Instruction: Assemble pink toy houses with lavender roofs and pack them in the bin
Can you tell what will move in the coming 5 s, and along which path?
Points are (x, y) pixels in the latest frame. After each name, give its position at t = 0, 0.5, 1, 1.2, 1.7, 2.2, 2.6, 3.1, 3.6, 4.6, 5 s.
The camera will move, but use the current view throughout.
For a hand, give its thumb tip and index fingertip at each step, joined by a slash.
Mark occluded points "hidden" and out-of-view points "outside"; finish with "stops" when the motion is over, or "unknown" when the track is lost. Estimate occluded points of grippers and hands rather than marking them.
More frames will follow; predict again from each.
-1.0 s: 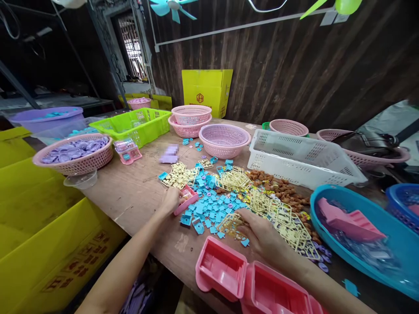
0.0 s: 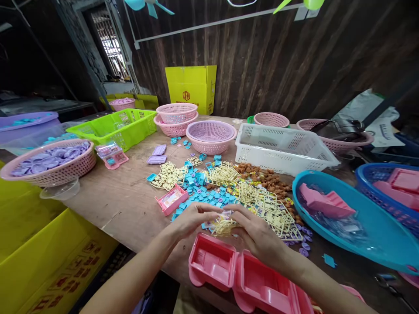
bunch of cream plastic part frames: (223, 225) (241, 224) (254, 238) (255, 243) (252, 223) (280, 268) (259, 277) (265, 277) stops
bunch of cream plastic part frames: hidden hidden hidden hidden hidden hidden hidden hidden (250, 214) (227, 216) (218, 223)
left hand: (221, 217)/(225, 214) (236, 208)/(235, 189) (221, 190)/(217, 190) (220, 190)/(216, 191) (237, 213)/(240, 215) (274, 263)/(276, 262) (249, 281)/(263, 252) (239, 221)/(240, 211) (237, 215)/(238, 205) (178, 179)/(173, 180) (193, 186)/(193, 189)
right hand: (236, 224)/(224, 223) (251, 223)/(243, 226) (259, 240)/(246, 230) (263, 245)/(248, 238) (258, 224)/(250, 223) (281, 270)/(263, 243) (269, 276)/(253, 250) (273, 231)/(270, 216) (261, 216)/(260, 215) (233, 214)/(231, 223) (226, 217)/(221, 223)

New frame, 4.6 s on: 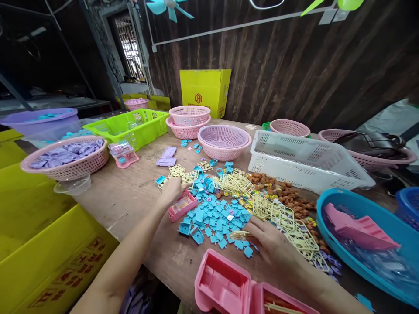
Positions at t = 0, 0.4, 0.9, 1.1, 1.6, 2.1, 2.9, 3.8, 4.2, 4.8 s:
bunch of cream plastic part frames: (241, 235) (232, 243) (249, 240) (257, 243) (261, 227) (244, 231) (230, 266) (212, 261) (216, 270) (222, 275)
left hand: (187, 185)/(181, 185) (203, 195)/(204, 198) (227, 201)/(228, 201) (229, 197)/(228, 201) (235, 201)/(233, 208) (178, 206)/(175, 205) (214, 242)/(212, 234) (218, 278)/(214, 244) (219, 276)/(217, 250) (251, 214)/(246, 200)
right hand: (248, 233)/(246, 243) (243, 238)/(235, 244) (260, 241)/(257, 250) (268, 246)/(258, 246) (262, 226)/(254, 215) (250, 233)/(245, 234) (240, 261)/(228, 259) (220, 269)/(211, 262) (217, 287)/(213, 249) (303, 262)/(298, 234)

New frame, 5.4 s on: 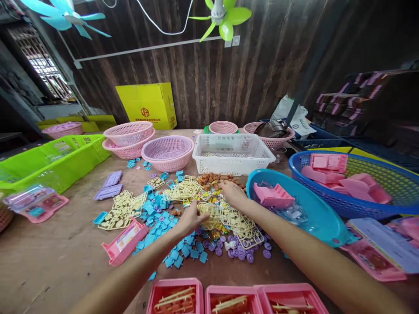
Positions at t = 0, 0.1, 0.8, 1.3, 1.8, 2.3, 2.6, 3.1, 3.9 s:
small packet of colorful bits: hidden hidden hidden hidden hidden (195, 165) (204, 197) (205, 240) hidden
left hand: (206, 212)/(201, 204) (197, 202)/(194, 195) (199, 177)/(197, 174) (199, 176)/(196, 172) (201, 173)/(199, 173) (192, 167)/(191, 168) (200, 202)/(196, 203) (199, 241)/(201, 234) outside/(213, 278)
right hand: (219, 196)/(219, 192) (214, 193)/(215, 188) (211, 183)/(213, 180) (213, 184)/(215, 180) (215, 177)/(215, 179) (220, 233)/(219, 237) (214, 233)/(212, 237) (226, 233)/(220, 228) (302, 230)/(293, 224)

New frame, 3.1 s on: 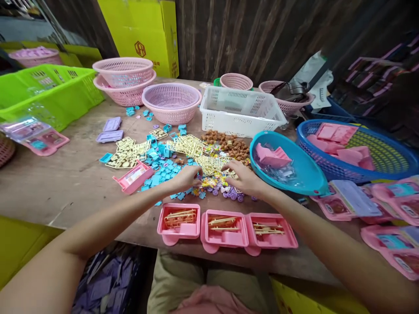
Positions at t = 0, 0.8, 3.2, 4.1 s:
pink toy house body: (270, 233) (270, 233) (270, 233) (265, 220)
clear plastic window piece: hidden (291, 176) (320, 238) (293, 227)
left hand: (200, 183)/(202, 178) (206, 244)/(211, 206) (299, 215)/(289, 208) (274, 223)/(275, 203)
right hand: (226, 177)/(221, 173) (291, 182)/(284, 178) (323, 233)/(322, 232) (301, 226)/(290, 221)

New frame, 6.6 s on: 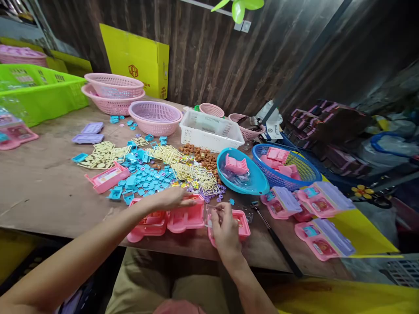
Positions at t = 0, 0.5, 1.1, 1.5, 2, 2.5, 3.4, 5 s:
pink toy house body: (148, 223) (148, 223) (148, 223) (152, 218) (146, 220) (143, 218) (140, 216) hidden
clear plastic window piece: (211, 215) (204, 205) (205, 230) (200, 237) hidden hidden hidden hidden
clear plastic window piece: hidden hidden hidden (249, 210) (167, 210) (165, 200) (135, 246) hidden
left hand: (197, 203)/(188, 205) (194, 203)/(183, 207) (196, 217)/(194, 198) (163, 231)/(171, 199) (159, 201)/(154, 204) (158, 198)/(150, 206) (145, 217)/(135, 193) unknown
right hand: (215, 210)/(214, 209) (207, 210)/(205, 207) (243, 201)/(243, 199) (248, 209)/(249, 210) (168, 208)/(166, 203) (166, 203)/(168, 197) (135, 245)/(134, 229) (74, 262)/(70, 267)

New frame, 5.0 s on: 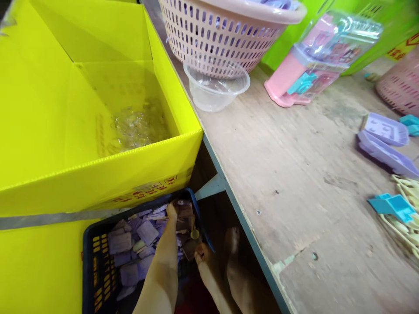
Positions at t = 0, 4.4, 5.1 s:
stack of lavender roofs: hidden (361, 206) (407, 225)
right hand: (199, 251)/(194, 250) outside/(317, 283) unknown

